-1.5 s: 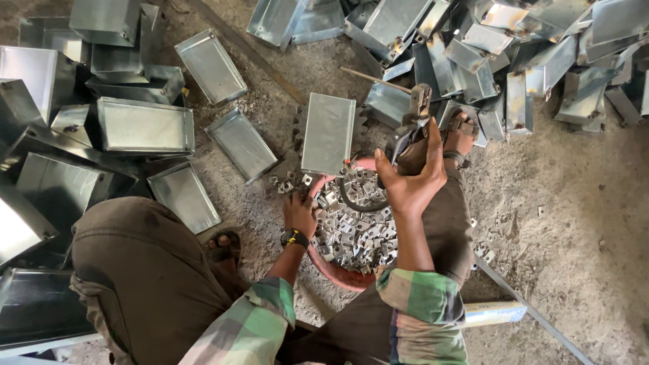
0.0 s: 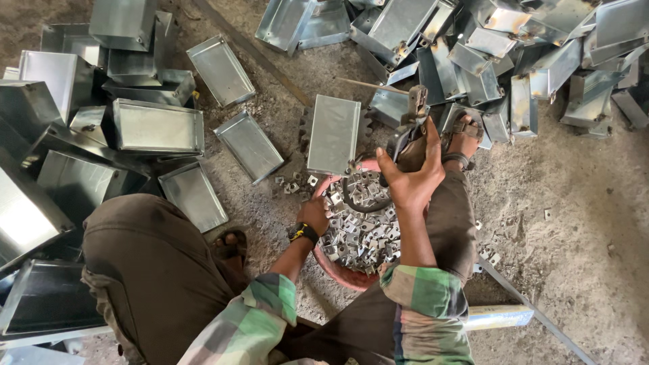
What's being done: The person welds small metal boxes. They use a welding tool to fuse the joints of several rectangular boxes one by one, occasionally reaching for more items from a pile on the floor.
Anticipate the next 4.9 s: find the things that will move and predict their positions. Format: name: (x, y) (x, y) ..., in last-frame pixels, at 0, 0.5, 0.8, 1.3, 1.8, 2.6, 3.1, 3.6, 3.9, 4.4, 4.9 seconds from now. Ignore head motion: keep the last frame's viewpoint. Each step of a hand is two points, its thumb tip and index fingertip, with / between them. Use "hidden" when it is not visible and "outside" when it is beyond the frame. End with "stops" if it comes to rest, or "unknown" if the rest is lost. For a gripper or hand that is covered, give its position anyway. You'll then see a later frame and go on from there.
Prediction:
welding electrode holder: (414, 122) (411, 126) (407, 128) (390, 130) (383, 130) (380, 130) (377, 130) (375, 135) (366, 142) stops
small metal tab: hidden (299, 140) (318, 100) (317, 103) (317, 103) hidden hidden hidden hidden hidden hidden
left hand: (326, 212)/(322, 205) (292, 139)/(286, 139) (313, 107)/(310, 106) (313, 107)/(309, 108) (313, 106)/(310, 108) (311, 105)/(309, 106) (309, 104)/(306, 107) (309, 103)/(304, 107) (279, 85)/(274, 87) (254, 64)/(250, 63) (266, 71)/(263, 73)
right hand: (382, 151)/(429, 119) (380, 154)/(426, 123) (377, 157)/(423, 126) (366, 159)/(410, 128) (362, 158)/(403, 126) (358, 160)/(397, 126) (354, 160)/(394, 126) (357, 164)/(393, 129) (351, 170)/(382, 132) stops

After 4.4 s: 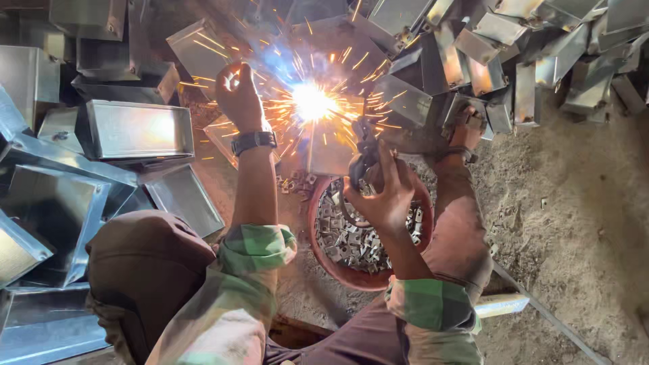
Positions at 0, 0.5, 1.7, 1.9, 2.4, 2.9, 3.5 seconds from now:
welding electrode holder: (365, 147) (367, 147) (504, 167) (503, 159) (505, 167) (506, 162) (494, 157)
rectangular metal box: (332, 137) (332, 137) outside (436, 21) stops
rectangular metal box: (224, 140) (224, 140) (224, 140) (224, 140) (262, 138) (342, 149) (358, 160)
left hand: (244, 65)/(240, 64) (257, 71)/(254, 73) (295, 59)/(271, 64) (271, 147)/(249, 157) (260, 149)/(257, 145) (320, 173)/(326, 166) (339, 223)/(338, 219)
right hand: (351, 180)/(383, 141) (352, 179)/(385, 140) (458, 174)/(524, 164) (456, 172)/(520, 160) (463, 178)/(523, 165) (463, 174)/(527, 161) (449, 171)/(510, 154)

